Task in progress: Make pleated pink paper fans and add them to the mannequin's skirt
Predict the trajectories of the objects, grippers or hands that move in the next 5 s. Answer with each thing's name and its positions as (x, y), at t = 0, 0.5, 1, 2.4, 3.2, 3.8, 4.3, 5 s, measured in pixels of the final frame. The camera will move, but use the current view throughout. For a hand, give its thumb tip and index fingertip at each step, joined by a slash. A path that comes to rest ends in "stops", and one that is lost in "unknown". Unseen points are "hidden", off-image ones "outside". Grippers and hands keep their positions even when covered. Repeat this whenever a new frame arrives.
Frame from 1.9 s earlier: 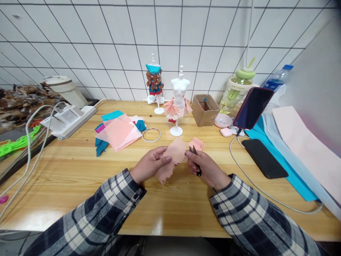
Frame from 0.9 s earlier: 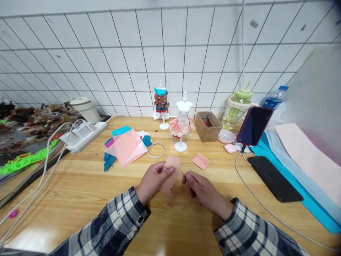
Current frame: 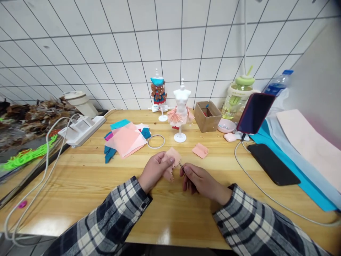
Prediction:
right hand: (185, 166)/(182, 177) (183, 167)/(183, 180) (184, 166)/(184, 179) (185, 167)/(185, 178) (186, 168)/(187, 179) stops

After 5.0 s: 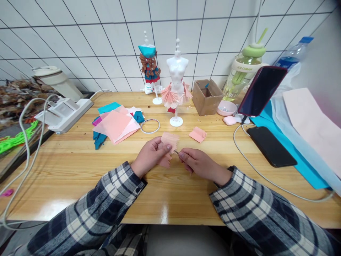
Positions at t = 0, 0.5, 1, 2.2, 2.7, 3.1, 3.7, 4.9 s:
pink paper strip with zigzag edge: (168, 146) (166, 144) (175, 151) (180, 145) (181, 145) (170, 139) (158, 136) (162, 139)
black thread snips: (179, 154) (181, 149) (190, 149) (201, 138) (203, 137) (204, 131) (209, 136) (215, 139)
left hand: (175, 146)/(174, 144) (172, 144)/(171, 143) (181, 151)/(178, 149) (178, 156)/(178, 151) (178, 155)/(177, 152) (170, 144)/(169, 138) (162, 136)/(159, 128) (165, 139)/(162, 131)
right hand: (178, 153)/(183, 164) (182, 148)/(182, 158) (180, 151)/(182, 155) (191, 139)/(197, 144) (193, 137)/(199, 142) (199, 133)/(199, 130) (206, 139)/(201, 132) (188, 164)/(188, 165)

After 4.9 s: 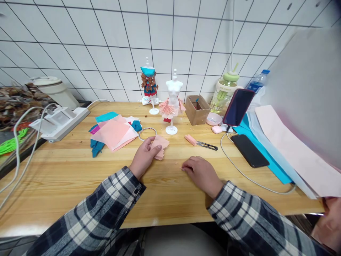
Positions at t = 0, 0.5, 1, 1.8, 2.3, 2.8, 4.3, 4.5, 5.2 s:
pink paper strip with zigzag edge: (161, 146) (162, 146) (162, 145) (171, 151) (169, 157) (166, 152) (171, 161) stops
folded pink paper piece: (190, 139) (190, 139) (190, 139) (190, 139) (190, 139) (190, 139) (172, 153) stops
thin white tape ring: (148, 134) (148, 134) (148, 134) (148, 134) (147, 134) (156, 135) (162, 142) stops
left hand: (164, 146)/(161, 138) (164, 145)/(161, 139) (164, 145)/(160, 138) (171, 156)/(170, 143) (147, 144)/(149, 137) (153, 142)/(154, 141) (171, 153)/(169, 156) (171, 154)/(167, 161) (172, 153)/(172, 150)
right hand: (184, 168)/(184, 169) (177, 164)/(175, 164) (176, 164)/(176, 166) (201, 105)/(199, 103) (171, 155)/(169, 147) (173, 154)/(171, 149) (175, 151)/(175, 155) (176, 150)/(175, 150) (174, 154)/(177, 154)

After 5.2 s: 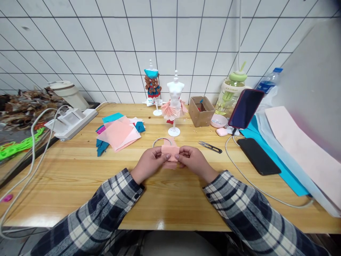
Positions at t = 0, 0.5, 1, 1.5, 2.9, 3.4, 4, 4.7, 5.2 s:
folded pink paper piece: (170, 153) (171, 153) (172, 154) (170, 156) (174, 154) (174, 158) (176, 149) (161, 147) (167, 152)
black thread snips: (211, 147) (211, 147) (211, 147) (211, 147) (211, 147) (211, 147) (211, 147) (206, 144) (186, 148)
left hand: (172, 155)/(173, 152) (172, 155)/(173, 155) (169, 153)/(172, 152) (167, 149)/(173, 154) (177, 157)/(176, 161) (170, 162)/(171, 164) (173, 155)/(173, 148) (165, 146)/(164, 149) (171, 151)/(170, 154)
right hand: (174, 157)/(177, 157) (174, 156)/(178, 158) (178, 155)/(175, 151) (179, 156)/(175, 157) (178, 152)/(176, 149) (177, 158)/(177, 159) (181, 148)/(180, 148) (205, 142)/(212, 139) (183, 151)/(182, 146)

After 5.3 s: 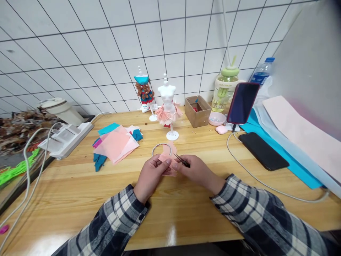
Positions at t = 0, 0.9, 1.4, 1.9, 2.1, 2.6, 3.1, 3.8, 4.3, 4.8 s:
folded pink paper piece: (169, 161) (161, 154) (162, 155) (163, 155) (163, 155) (162, 155) (164, 157) stops
black thread snips: (183, 161) (179, 157) (172, 168) (173, 168) (173, 168) (172, 167) (172, 170) stops
left hand: (172, 160)/(171, 162) (168, 157)/(167, 156) (169, 157)/(169, 157) (170, 157)/(170, 157) (170, 157)/(170, 157) (168, 157)/(169, 159) (169, 160)/(172, 162) (171, 163)/(173, 162) stops
right hand: (176, 165)/(176, 164) (179, 158)/(176, 163) (170, 173)/(170, 172) (170, 172)/(168, 171) (170, 172)/(169, 171) (171, 173)/(168, 172) (175, 166)/(176, 175) (175, 168)/(179, 177) stops

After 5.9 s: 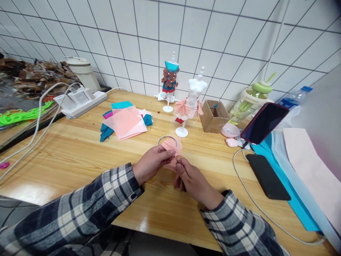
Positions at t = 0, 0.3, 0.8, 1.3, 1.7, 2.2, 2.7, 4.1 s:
black thread snips: (179, 171) (179, 172) (179, 173) (180, 173) (181, 163) (179, 165) (179, 166) (178, 159)
right hand: (176, 165)/(173, 170) (176, 164)/(173, 168) (176, 164)/(173, 168) (176, 164)/(173, 169) (181, 163)/(177, 168) (180, 162)/(180, 171) (180, 162)/(181, 172) (178, 162)/(175, 168)

